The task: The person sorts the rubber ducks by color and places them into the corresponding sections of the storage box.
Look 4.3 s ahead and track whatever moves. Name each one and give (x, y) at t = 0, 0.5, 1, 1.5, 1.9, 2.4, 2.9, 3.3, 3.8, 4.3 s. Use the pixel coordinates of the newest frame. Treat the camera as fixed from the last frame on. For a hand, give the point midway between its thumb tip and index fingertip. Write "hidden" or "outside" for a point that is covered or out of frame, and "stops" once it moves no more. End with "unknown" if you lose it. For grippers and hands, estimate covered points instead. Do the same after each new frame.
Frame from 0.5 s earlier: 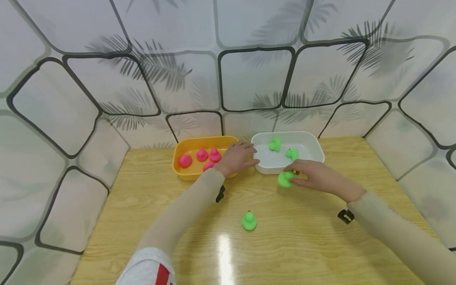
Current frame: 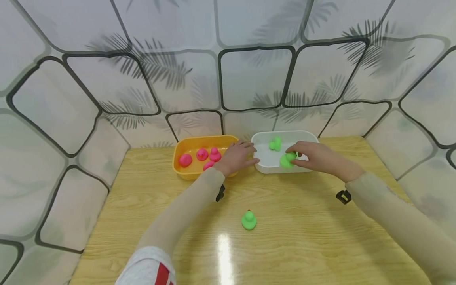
green rubber duck: (287, 161) (287, 144) (287, 139) (286, 147) (287, 160) stops
right hand: (290, 159) (289, 142) (288, 137) (287, 140) (289, 144) (290, 159) (284, 175) (277, 187) (268, 199) (260, 208)

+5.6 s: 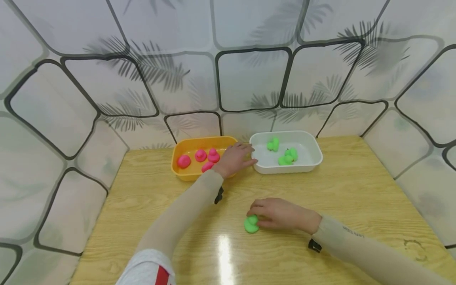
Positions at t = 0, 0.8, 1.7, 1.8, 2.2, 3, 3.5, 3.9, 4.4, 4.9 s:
green rubber duck: (252, 224) (264, 219) (283, 185) (284, 181) (286, 165) (280, 148) (278, 142) (275, 142) (265, 151) (265, 151)
right hand: (251, 220) (265, 216) (284, 182) (286, 178) (289, 164) (282, 148) (280, 140) (278, 139) (278, 143) (281, 152)

